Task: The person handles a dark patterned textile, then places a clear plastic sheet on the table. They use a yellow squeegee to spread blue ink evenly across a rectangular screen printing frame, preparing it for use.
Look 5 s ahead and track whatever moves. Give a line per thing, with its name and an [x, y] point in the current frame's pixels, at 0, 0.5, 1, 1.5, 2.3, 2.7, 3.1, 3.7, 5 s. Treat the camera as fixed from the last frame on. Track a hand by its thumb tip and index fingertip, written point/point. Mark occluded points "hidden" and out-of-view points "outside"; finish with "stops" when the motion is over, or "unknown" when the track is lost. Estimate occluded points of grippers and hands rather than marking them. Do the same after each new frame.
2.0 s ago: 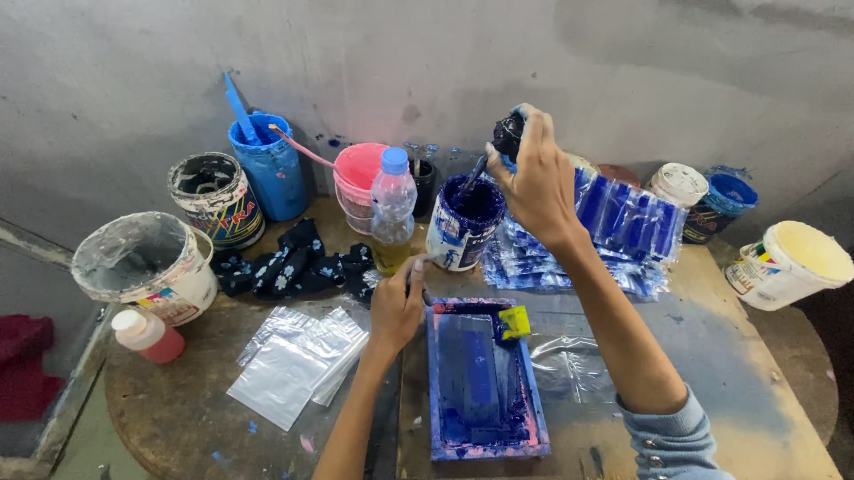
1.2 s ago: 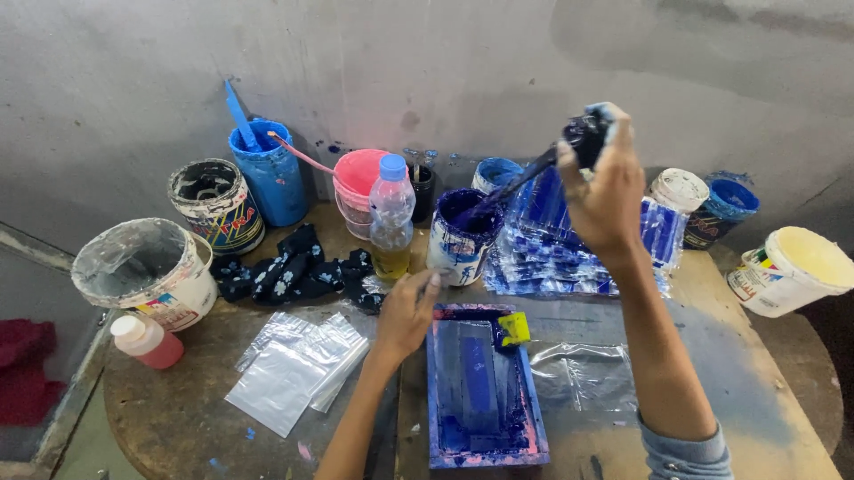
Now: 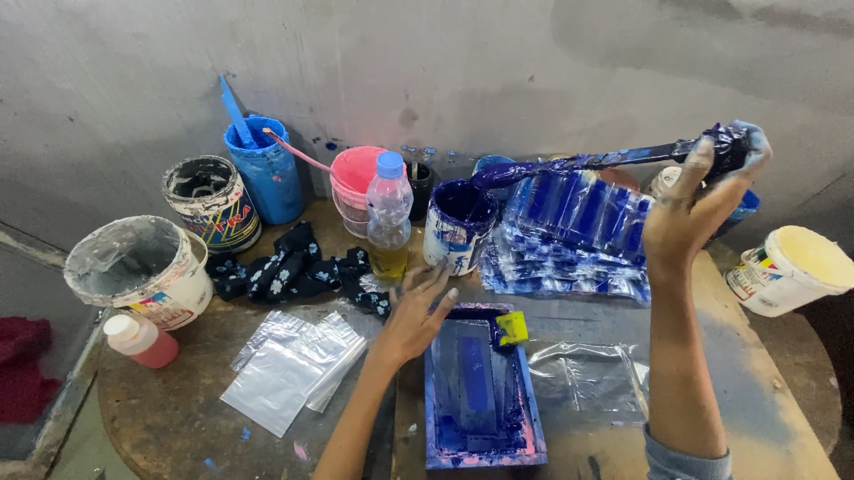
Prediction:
ink-coated stirring stick: [607, 160] [630, 148] [612, 189] [590, 196] [624, 188] [616, 229] [587, 250] [533, 273] [607, 244]
left hand: [455, 293]/[450, 265] [381, 257]/[380, 253] [376, 254]/[365, 253] [367, 254]/[360, 253] [345, 259]/[345, 254] stops
right hand: [706, 153]/[755, 140] [749, 157]/[800, 158] [721, 205]/[750, 193] [684, 210]/[722, 205] [754, 193]/[727, 202] [735, 187]/[721, 201] [657, 204]/[663, 181] [554, 244]/[572, 201] [702, 192]/[694, 169]

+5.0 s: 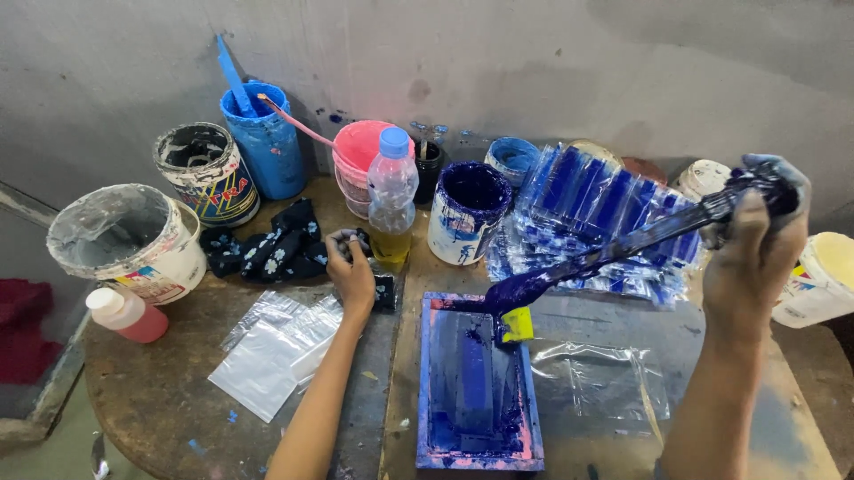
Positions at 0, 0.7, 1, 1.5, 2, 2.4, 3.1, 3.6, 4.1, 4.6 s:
ink-coated stirring stick: [635, 244] [636, 195] [601, 192] [548, 195] stops
left hand: [350, 241]/[350, 236] [351, 241]/[352, 235] [351, 241]/[352, 235] [346, 241]/[351, 236] [363, 237]/[367, 234] [433, 266]/[437, 260] [324, 265]/[409, 205] [418, 249]/[453, 244] [460, 287]/[460, 283] [464, 295]/[463, 296]
right hand: [756, 193]/[747, 165] [782, 196]/[756, 200] [716, 212]/[746, 218] [597, 201]/[651, 154] [526, 277]/[522, 270] [523, 296]/[511, 290] [554, 232]/[507, 227] [519, 295]/[520, 275] [512, 317]/[522, 291] [504, 326]/[505, 275]

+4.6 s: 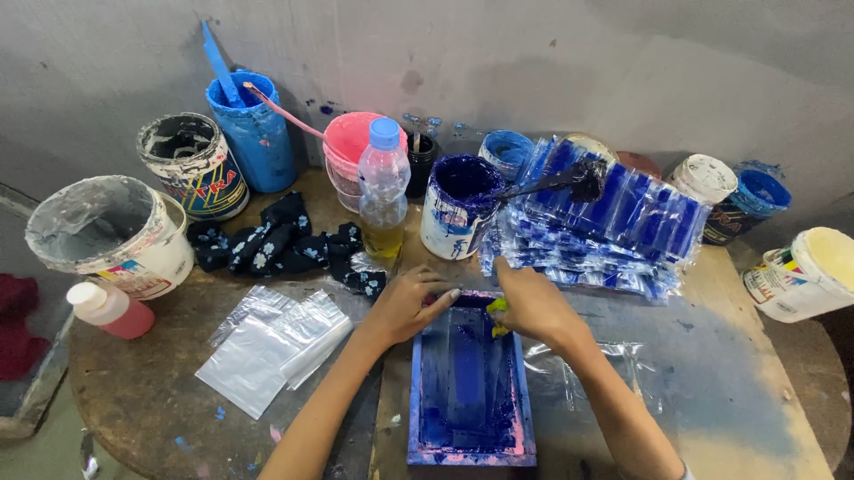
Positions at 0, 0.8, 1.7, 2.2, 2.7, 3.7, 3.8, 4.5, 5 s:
yellow squeegee: [499, 315] [465, 306] [459, 306] [459, 311] [459, 317] [459, 315] [459, 315] [460, 337] [462, 361]
left hand: [457, 291]/[456, 292] [456, 296]/[452, 296] [447, 280]/[450, 290] stops
right hand: [497, 323]/[499, 271] [475, 312]/[473, 294] [474, 304]/[464, 305] [475, 314]/[468, 312] [482, 320]/[473, 319] [481, 322]/[467, 307] [479, 326]/[466, 308] [487, 353]/[467, 329] [492, 382]/[469, 351]

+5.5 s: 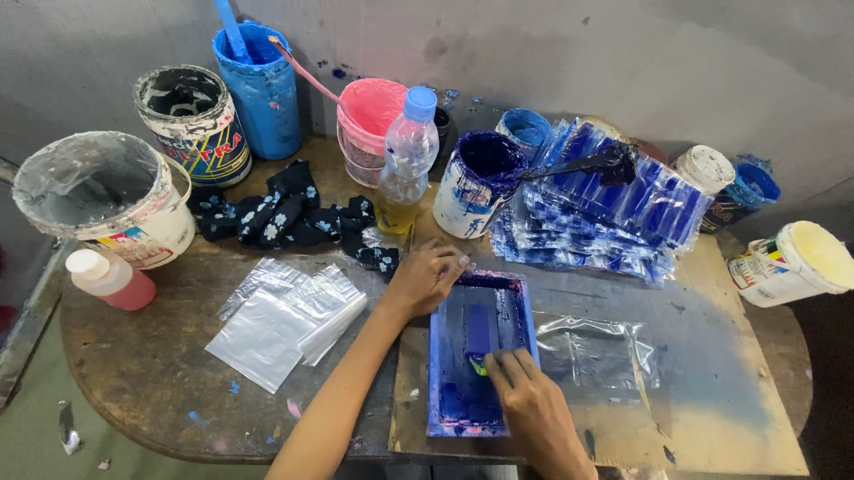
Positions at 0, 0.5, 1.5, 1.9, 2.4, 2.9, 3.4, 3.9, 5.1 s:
yellow squeegee: [479, 364] [494, 394] [534, 299] [541, 301] [545, 289] stops
left hand: [466, 261]/[467, 273] [466, 263]/[469, 272] [452, 286]/[416, 304] [460, 314]/[424, 326] [460, 322]/[416, 328] [455, 317]/[416, 324] [451, 312]/[412, 317] stops
right hand: [492, 397]/[489, 353] [519, 408]/[494, 382] [524, 293]/[528, 278] [526, 288]/[528, 282] [569, 281]/[566, 262] [546, 289]/[551, 274] [538, 299]/[552, 274] [534, 305]/[554, 270] [538, 306]/[551, 276]

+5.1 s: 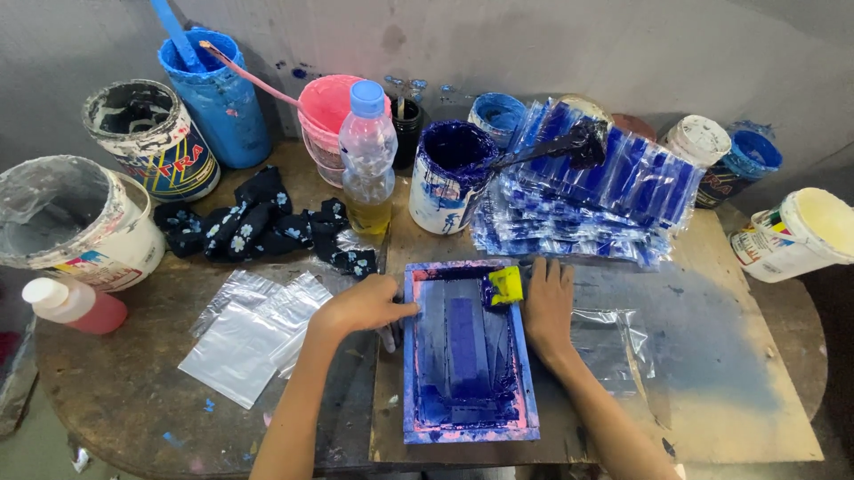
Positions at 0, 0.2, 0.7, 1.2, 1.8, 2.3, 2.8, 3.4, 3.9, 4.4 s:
blue screen printing frame: [468, 349] [468, 349] [468, 349] [468, 349] [468, 349] [468, 349] [467, 349] [446, 344] [380, 325] [377, 327]
clear plastic sheet: [608, 348] [608, 348] [608, 348] [608, 348] [608, 348] [608, 348] [608, 348] [608, 348] [565, 340] [546, 341]
left hand: [422, 311]/[384, 321] [425, 309]/[383, 320] [424, 309]/[387, 323] [421, 308]/[383, 323] [420, 308]/[381, 320] [419, 309]/[383, 324] [421, 309]/[385, 323] [412, 306]/[374, 322] [322, 273]/[311, 306] [317, 277]/[304, 312]
right hand: [523, 298]/[533, 266] [520, 297]/[532, 266] [516, 310]/[536, 257] [509, 318]/[525, 265] [510, 321]/[526, 261] [509, 320]/[519, 259] [513, 323]/[510, 296] [507, 318]/[504, 303] [495, 325]/[492, 306] [485, 334]/[475, 310]

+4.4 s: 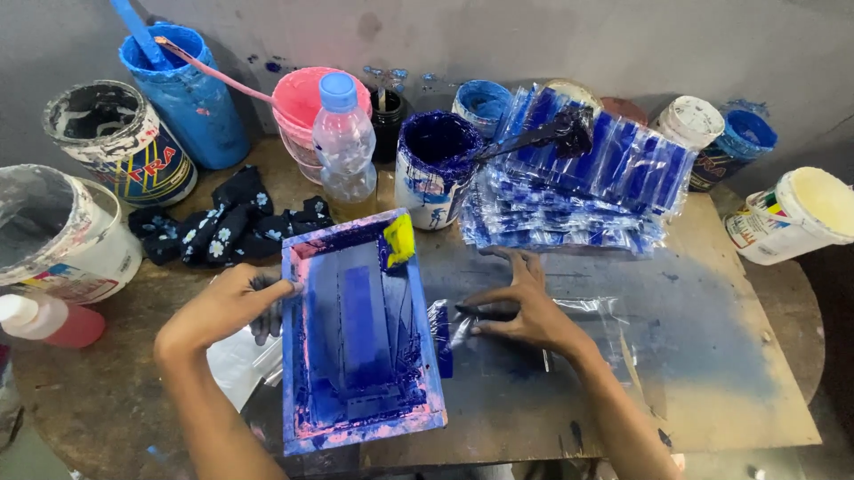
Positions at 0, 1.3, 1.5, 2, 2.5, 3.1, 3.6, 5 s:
yellow squeegee: [398, 241] [398, 241] [398, 241] [398, 241] [398, 241] [398, 241] [504, 286] [465, 279]
blue screen printing frame: [360, 329] [476, 346] stops
clear plastic sheet: [531, 341] [594, 337] stops
left hand: [296, 281]/[285, 317] [427, 297]/[395, 329] [428, 296]/[395, 330] [431, 300]/[396, 331] [430, 299]/[394, 330] [431, 302]/[394, 331] [426, 299]/[391, 324] [458, 286]/[460, 270]
right hand: [473, 331]/[463, 306] [531, 251]/[508, 276] [526, 254]/[514, 288] [521, 258]/[517, 292] [522, 258]/[517, 290] [520, 259]/[514, 287] [513, 259]/[510, 263] [482, 280]/[472, 275]

